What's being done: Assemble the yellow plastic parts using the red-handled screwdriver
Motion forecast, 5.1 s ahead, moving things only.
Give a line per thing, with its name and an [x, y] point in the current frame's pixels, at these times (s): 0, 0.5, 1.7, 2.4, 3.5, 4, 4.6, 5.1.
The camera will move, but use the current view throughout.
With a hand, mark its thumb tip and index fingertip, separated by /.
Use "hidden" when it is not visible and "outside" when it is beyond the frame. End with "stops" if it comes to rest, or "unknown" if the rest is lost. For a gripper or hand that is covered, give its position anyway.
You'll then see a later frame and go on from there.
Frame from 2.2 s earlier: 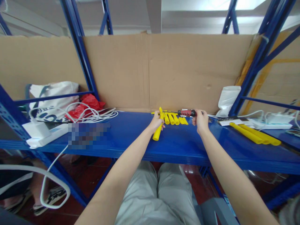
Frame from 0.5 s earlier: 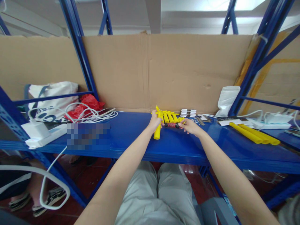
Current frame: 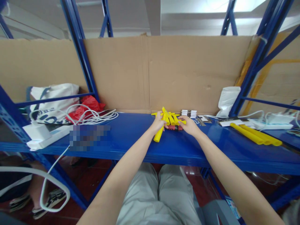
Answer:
yellow plastic scraper handle: [161, 128] [161, 128] [162, 129] [161, 128] [187, 118] [191, 119] [196, 121] [193, 121]
left hand: [166, 123]/[165, 112] [169, 123]/[167, 113] [168, 126]/[170, 115] [168, 123]/[166, 112] [191, 113]/[189, 112] unknown
right hand: [179, 121]/[177, 120] [168, 113]/[166, 113] [171, 115]/[170, 115] [173, 116]/[172, 115] [201, 121]/[202, 118] [199, 120]/[200, 119] [205, 118]/[204, 116] [203, 117]/[201, 117]

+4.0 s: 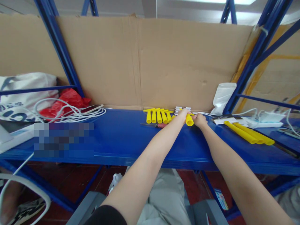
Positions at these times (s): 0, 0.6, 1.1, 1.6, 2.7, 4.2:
yellow plastic scraper handle: [185, 117] [190, 119] [187, 118] [185, 117] [152, 112] [154, 115]
metal scraper blade: hidden hidden [196, 114] [194, 106] [195, 119] hidden
small yellow clamp plate: hidden hidden hidden [193, 110] [155, 106] hidden
right hand: [193, 118]/[194, 116] [199, 115]/[198, 114] [198, 114]/[195, 115] [199, 112]/[197, 112] [196, 117]/[201, 117] unknown

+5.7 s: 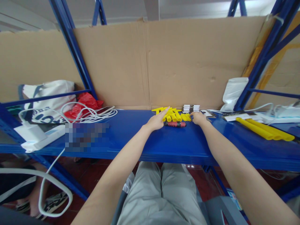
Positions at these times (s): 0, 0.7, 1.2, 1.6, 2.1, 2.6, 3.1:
yellow plastic scraper handle: [164, 114] [164, 114] [163, 113] [158, 109] [165, 109] [174, 104] [152, 110]
left hand: [160, 122]/[170, 107] [160, 122]/[169, 107] [159, 120]/[168, 105] [158, 112]/[163, 99] [160, 114]/[168, 105] [167, 117]/[175, 103] [158, 113]/[156, 110]
right hand: [194, 118]/[190, 115] [190, 118]/[186, 117] [188, 118]/[186, 118] [183, 114]/[181, 107] [168, 111]/[166, 104] [187, 97]/[183, 93] [176, 116]/[174, 110]

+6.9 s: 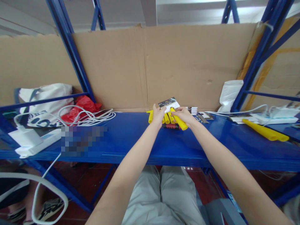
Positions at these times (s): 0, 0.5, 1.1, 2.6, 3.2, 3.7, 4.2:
yellow plastic scraper handle: [178, 119] [178, 125] [173, 119] [152, 114] [156, 117] [158, 117] [158, 118]
black and white card sleeve: [169, 105] [171, 111] [167, 109] [169, 115] [190, 107] [203, 103] [207, 115]
left hand: [166, 106]/[161, 101] [169, 109]/[171, 110] [161, 106]/[164, 106] [155, 109]/[153, 108] [156, 113]/[153, 109] [158, 113]/[155, 110] [159, 113]/[155, 110]
right hand: [170, 113]/[171, 108] [170, 115]/[175, 105] [175, 110]/[176, 111] [177, 103]/[180, 112] unknown

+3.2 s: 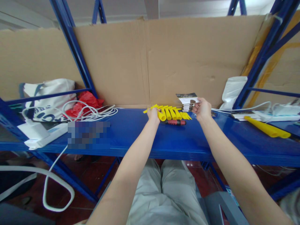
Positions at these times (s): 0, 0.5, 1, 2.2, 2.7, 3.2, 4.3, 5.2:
red-handled screwdriver: [174, 122] [174, 122] [174, 122] [174, 122] [174, 122] [174, 122] [191, 108] [196, 103]
yellow plastic scraper handle: [157, 113] [160, 113] [161, 114] [162, 115] [163, 117] [162, 117] [165, 124] [166, 125]
black and white card sleeve: [192, 104] [205, 100] [208, 112] [206, 110] [206, 110] [207, 110] hidden hidden
left hand: [158, 109]/[155, 106] [160, 109]/[156, 107] [161, 110]/[157, 107] [162, 109]/[158, 104] [164, 109]/[163, 106] [164, 108]/[163, 107] [171, 117]/[170, 114] [172, 118]/[171, 116]

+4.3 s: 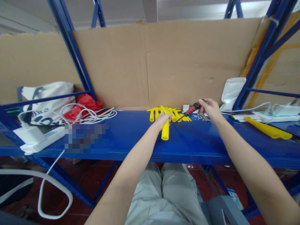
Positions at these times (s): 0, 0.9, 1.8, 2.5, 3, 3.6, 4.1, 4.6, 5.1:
red-handled screwdriver: [191, 109] [195, 105] [195, 105] [193, 106] [193, 105] [193, 105] [192, 107] [189, 108] [189, 107]
left hand: [171, 119]/[170, 116] [172, 120]/[171, 117] [172, 120]/[171, 118] [170, 120]/[170, 118] [170, 120]/[170, 119] [171, 120]/[171, 118] [168, 118]/[169, 116] [166, 115]/[167, 114] [168, 115]/[169, 114]
right hand: [198, 98]/[199, 103] [209, 93]/[204, 99] [208, 93]/[207, 101] [205, 95]/[206, 102] [205, 95]/[205, 101] [205, 95]/[205, 101] [201, 99]/[202, 105] [196, 100]/[199, 104] [197, 99]/[199, 104]

